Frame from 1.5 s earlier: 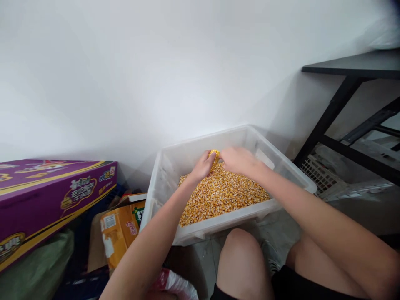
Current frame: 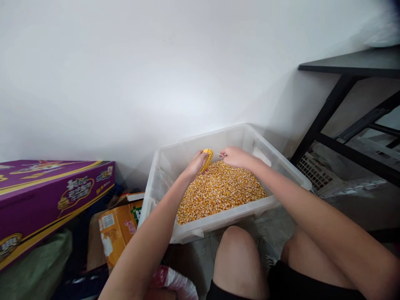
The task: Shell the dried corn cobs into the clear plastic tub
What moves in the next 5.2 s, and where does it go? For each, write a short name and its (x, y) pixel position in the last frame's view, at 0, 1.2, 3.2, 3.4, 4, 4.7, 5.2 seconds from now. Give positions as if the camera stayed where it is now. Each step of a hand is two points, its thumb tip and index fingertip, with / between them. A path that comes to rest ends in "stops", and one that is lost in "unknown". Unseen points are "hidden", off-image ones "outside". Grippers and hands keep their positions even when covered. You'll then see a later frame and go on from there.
dried yellow corn cob: (206, 160) (206, 154) hidden (210, 161) (208, 164) (209, 166) (207, 168)
left hand: (210, 154)/(210, 153) (216, 163)/(206, 149) unknown
right hand: (225, 160)/(220, 160) (223, 159)/(219, 162) (224, 164)/(222, 165) (223, 162)/(223, 167) (222, 165)/(220, 167) (224, 168)/(221, 169) (220, 164)/(217, 170)

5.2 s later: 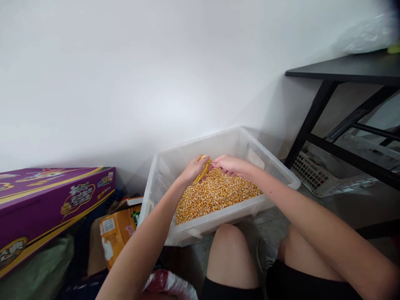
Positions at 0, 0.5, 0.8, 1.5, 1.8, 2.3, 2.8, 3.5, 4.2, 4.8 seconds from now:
small red-handled metal tool: (212, 164) (213, 170) (212, 164) (215, 155) (213, 156) (208, 161) (209, 163) (210, 164) (212, 167) hidden
left hand: (211, 157)/(211, 163) (213, 165)/(213, 170) (209, 159)/(211, 165) (207, 152)/(211, 155) (201, 149)/(206, 155) (204, 151)/(206, 156) unknown
right hand: (214, 166)/(212, 172) (218, 174)/(217, 175) (213, 166)/(209, 170) (212, 153)/(210, 158) (212, 159)/(209, 158) (210, 164)/(211, 168) (212, 170)/(213, 171) (211, 168)/(212, 172) (216, 171)/(216, 174) (215, 173)/(214, 173)

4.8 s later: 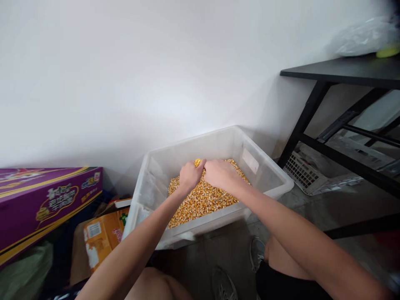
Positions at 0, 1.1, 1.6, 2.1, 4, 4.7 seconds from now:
dried yellow corn cob: (198, 164) (194, 172) (194, 169) (194, 169) (201, 172) (193, 165)
small red-handled metal tool: hidden (203, 164) (208, 163) (212, 162) hidden (206, 156)
left hand: (205, 160)/(201, 172) (201, 159)/(201, 163) (202, 162)/(197, 162) (203, 168)/(198, 166) (208, 156)/(209, 154) (191, 149)/(198, 153)
right hand: (208, 174)/(208, 174) (206, 168)/(208, 173) (213, 166)/(212, 167) (213, 165)/(213, 168) (200, 167)/(200, 168) (205, 153)/(206, 163)

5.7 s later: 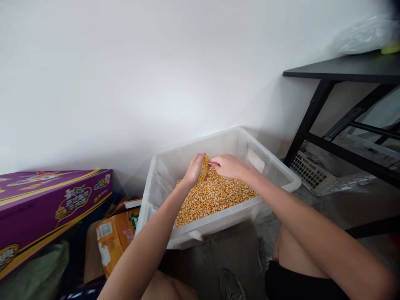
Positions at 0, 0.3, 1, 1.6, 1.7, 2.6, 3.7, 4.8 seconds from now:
dried yellow corn cob: (204, 167) (205, 167) (205, 169) (205, 171) (206, 170) (206, 171) (211, 171) (211, 176)
right hand: (213, 164)/(214, 170) (213, 165)/(215, 170) (213, 165)/(214, 171) (214, 166)/(216, 172) (214, 167)/(216, 173) (216, 168)/(217, 173) (223, 173)/(222, 177) (222, 173)/(223, 177)

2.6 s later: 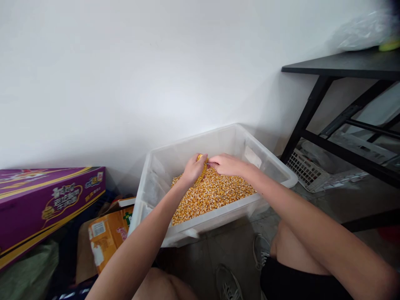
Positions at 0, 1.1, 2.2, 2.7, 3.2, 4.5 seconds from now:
small red-handled metal tool: (210, 163) (215, 166) (214, 165) (214, 154) (219, 146) (219, 164)
left hand: (209, 155)/(208, 161) (213, 159)/(212, 163) (213, 157)/(214, 164) (206, 148)/(212, 151) (211, 152)/(204, 145) (218, 164)/(220, 164)
right hand: (212, 166)/(214, 171) (220, 170)/(218, 175) (218, 171)/(219, 174) (205, 156)/(207, 161) (217, 149)/(214, 154) (220, 169)/(219, 171)

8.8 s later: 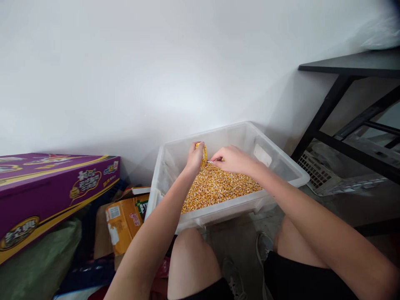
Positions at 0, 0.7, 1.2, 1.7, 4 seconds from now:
small red-handled metal tool: (213, 161) (211, 161) (211, 162) (212, 162) (211, 152)
left hand: (204, 143)/(204, 143) (205, 139)/(197, 134) (203, 139)/(197, 135) (206, 139)/(200, 134) (207, 141)/(209, 144)
right hand: (216, 164)/(213, 168) (217, 162)/(219, 169) (215, 163)/(214, 168) (215, 165)/(214, 169) (210, 158)/(212, 159)

